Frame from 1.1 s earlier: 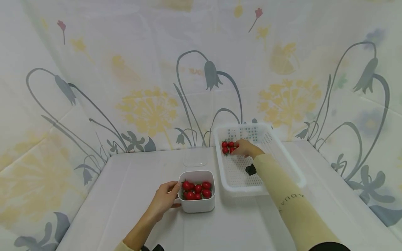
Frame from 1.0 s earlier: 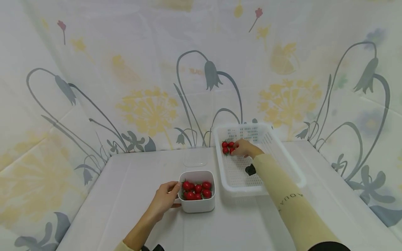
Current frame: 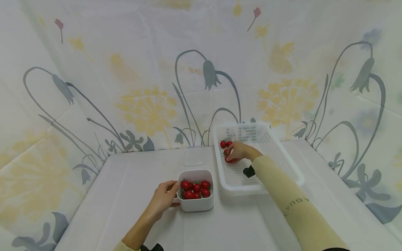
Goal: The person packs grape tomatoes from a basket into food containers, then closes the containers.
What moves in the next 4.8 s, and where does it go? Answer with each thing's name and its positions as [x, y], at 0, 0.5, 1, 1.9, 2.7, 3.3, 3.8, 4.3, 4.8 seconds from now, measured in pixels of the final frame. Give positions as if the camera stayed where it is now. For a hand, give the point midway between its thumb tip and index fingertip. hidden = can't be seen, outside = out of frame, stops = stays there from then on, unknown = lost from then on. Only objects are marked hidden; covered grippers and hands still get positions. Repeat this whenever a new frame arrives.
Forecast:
red grape tomato: [228, 159] [226, 159] [225, 158] [219, 162] [202, 178] [193, 183] [191, 185] stops
right hand: [228, 158] [227, 158] [226, 157] [220, 160] [203, 178] [194, 183] [191, 186] [192, 188] [195, 185]

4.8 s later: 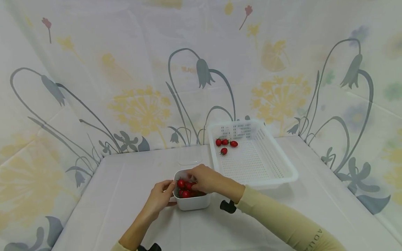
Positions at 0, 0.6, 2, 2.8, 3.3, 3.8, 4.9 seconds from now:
right hand: [191, 184] [204, 171] [233, 144] [226, 151] [223, 154] stops

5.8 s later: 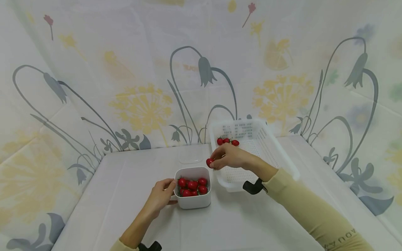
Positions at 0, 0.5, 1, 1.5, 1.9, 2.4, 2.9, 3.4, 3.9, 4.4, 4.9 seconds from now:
red grape tomato: [210, 162] [201, 171] [192, 175] stops
right hand: [212, 164] [203, 173] [194, 177] [192, 179] [195, 177] [202, 175] [217, 163] [233, 144] [240, 139] [237, 142] [235, 147]

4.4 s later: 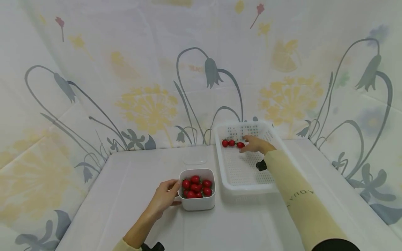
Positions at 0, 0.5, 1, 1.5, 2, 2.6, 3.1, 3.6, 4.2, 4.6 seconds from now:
red grape tomato: [241, 145] [238, 148] [236, 153] [233, 157] [231, 161] [228, 162] [225, 166] [213, 175] [200, 183] [199, 184]
right hand: [243, 144] [240, 149] [237, 154] [234, 158] [232, 162] [230, 164] [226, 168] [214, 176] [200, 187] [200, 192]

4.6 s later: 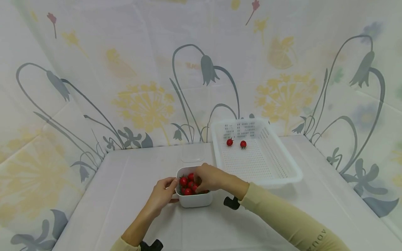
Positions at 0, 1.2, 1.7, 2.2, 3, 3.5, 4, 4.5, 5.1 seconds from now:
red grape tomato: [243, 144] [243, 144] [243, 144] [243, 144] [243, 145] [243, 146] [238, 147] [231, 150] [225, 156]
right hand: [197, 189] [212, 173] [226, 158] [243, 139] [247, 140] [244, 145] [240, 148] [233, 151] [228, 158]

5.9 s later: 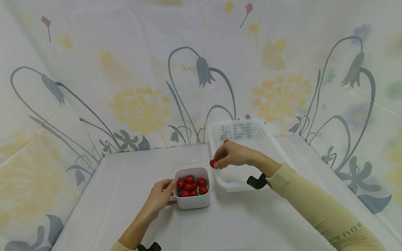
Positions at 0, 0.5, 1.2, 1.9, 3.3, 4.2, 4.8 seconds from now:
red grape tomato: [214, 163] [203, 173] [195, 182] stops
right hand: [216, 166] [205, 175] [197, 183] [195, 191] [227, 154] [240, 139] [235, 140]

